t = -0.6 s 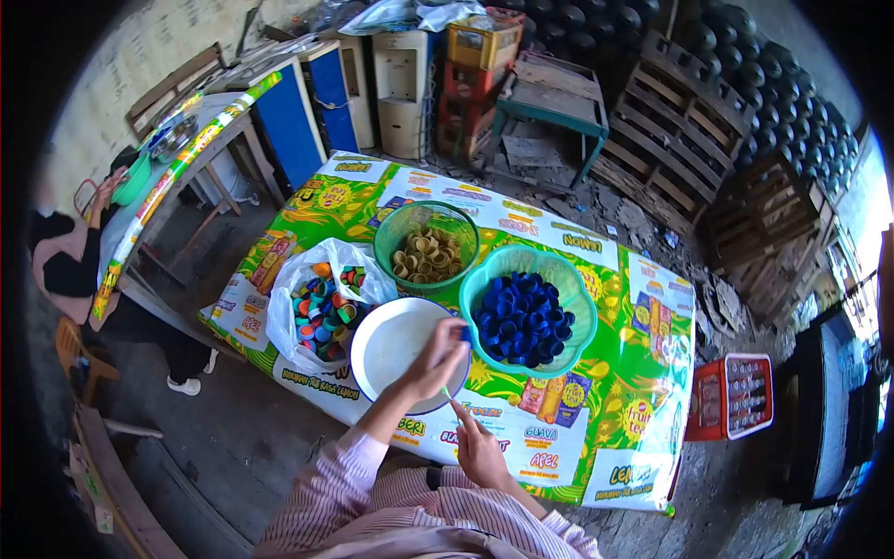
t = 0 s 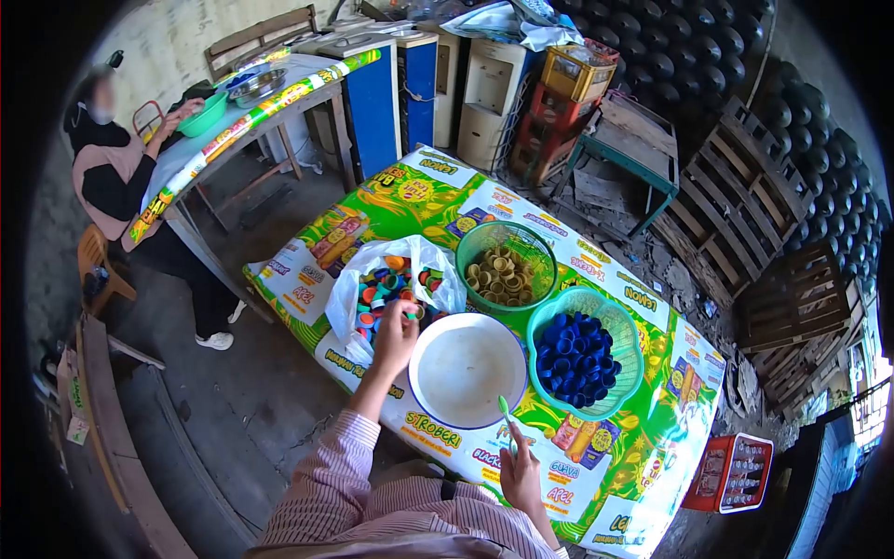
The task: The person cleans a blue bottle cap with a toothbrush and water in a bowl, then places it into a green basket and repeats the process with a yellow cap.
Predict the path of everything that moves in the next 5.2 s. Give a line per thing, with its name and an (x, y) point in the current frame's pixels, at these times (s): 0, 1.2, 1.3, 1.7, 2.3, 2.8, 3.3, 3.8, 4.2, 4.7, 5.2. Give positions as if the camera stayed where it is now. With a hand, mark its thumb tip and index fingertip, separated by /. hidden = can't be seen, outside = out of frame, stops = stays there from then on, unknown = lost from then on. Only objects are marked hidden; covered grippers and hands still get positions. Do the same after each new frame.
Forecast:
green toothbrush: (508, 421) (500, 394) (501, 393) (510, 403) (508, 401) (513, 403) (518, 406) (515, 407) (511, 392) (496, 378) (505, 378)
yellow bottle cap: hidden hidden hidden (411, 321) (407, 322) (404, 327) (464, 372) (462, 373) (471, 369) stops
left hand: (413, 321)/(413, 307) (382, 316)/(385, 293) (385, 315)/(390, 293) (414, 330)/(418, 313) (411, 331)/(411, 318) (421, 333)/(417, 312) (461, 381)/(471, 369) (461, 383)/(473, 366) (465, 369)/(463, 368) (469, 378)/(471, 371) (468, 382)/(469, 374)
right hand: (505, 455)/(514, 427) (497, 430)/(505, 400) (498, 431)/(507, 400) (503, 437)/(514, 411) (503, 436)/(514, 409) (506, 439)/(519, 411) (508, 440)/(523, 412) (506, 444)/(520, 415) (509, 429)/(519, 400) (499, 411)/(503, 382) (505, 412)/(508, 383)

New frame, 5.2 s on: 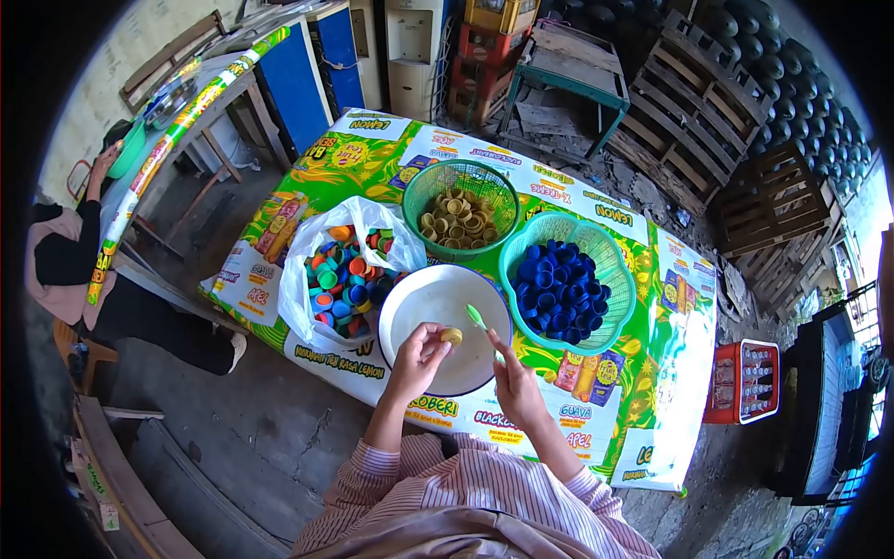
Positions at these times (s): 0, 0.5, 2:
green toothbrush: (486, 330) (482, 334) (475, 346)
right hand: (496, 368)/(491, 335) (491, 372)/(490, 338) (485, 387)/(484, 352)

